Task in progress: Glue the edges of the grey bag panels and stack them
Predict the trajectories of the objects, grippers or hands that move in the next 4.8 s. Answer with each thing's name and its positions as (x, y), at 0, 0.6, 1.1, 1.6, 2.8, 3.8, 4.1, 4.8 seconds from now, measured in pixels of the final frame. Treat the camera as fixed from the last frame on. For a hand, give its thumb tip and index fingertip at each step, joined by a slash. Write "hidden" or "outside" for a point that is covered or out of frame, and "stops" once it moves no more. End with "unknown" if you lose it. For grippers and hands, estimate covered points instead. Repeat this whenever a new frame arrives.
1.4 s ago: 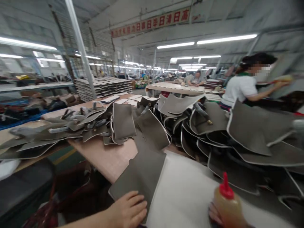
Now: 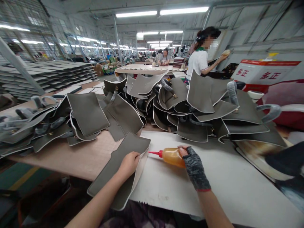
glue bottle with red nozzle: (173, 157) (169, 154) (166, 165) (165, 181) (186, 163) (184, 163) (183, 163) (181, 164)
grey bag panel: (120, 168) (120, 169) (121, 170) (121, 168) (120, 169) (124, 177) (131, 171) (132, 170)
left hand: (139, 157)/(142, 159) (140, 157)/(142, 159) (140, 157)/(142, 158) (141, 158)/(142, 158) (143, 164)/(147, 158) (128, 151)/(126, 138) (145, 169)/(150, 160) (151, 175)/(155, 165)
right hand: (181, 149)/(179, 148) (176, 147)/(175, 147) (174, 154)/(173, 155) (173, 167)/(171, 169) (194, 162)/(184, 159) unknown

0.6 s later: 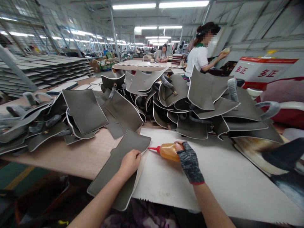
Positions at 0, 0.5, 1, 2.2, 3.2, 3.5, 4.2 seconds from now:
glue bottle with red nozzle: (170, 152) (168, 162) (166, 178) (187, 160) (185, 161) (184, 161) (182, 161)
grey bag panel: (120, 167) (121, 168) (121, 166) (120, 167) (125, 175) (131, 169) (132, 168)
left hand: (140, 155)/(142, 156) (141, 155)/(142, 156) (141, 156)/(143, 156) (143, 162)/(148, 156) (128, 149)/(126, 136) (146, 167)/(151, 157) (152, 172)/(156, 163)
right hand: (177, 145)/(176, 144) (175, 152)/(174, 153) (175, 165)/(172, 167) (195, 159)/(185, 156) unknown

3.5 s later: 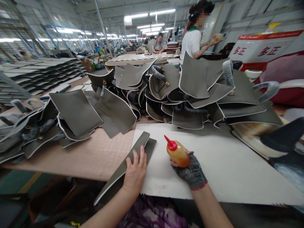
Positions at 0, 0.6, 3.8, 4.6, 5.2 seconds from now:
glue bottle with red nozzle: (178, 153) (176, 154) hidden (185, 159) (185, 160)
grey bag panel: (129, 166) (130, 164) (162, 72) stops
grey bag panel: (76, 112) (76, 112) (29, 118) (129, 158) (129, 157)
left hand: (141, 163)/(146, 153) (147, 168)/(151, 158) (37, 156)/(51, 140) (150, 158)/(146, 156) (143, 157)/(147, 156)

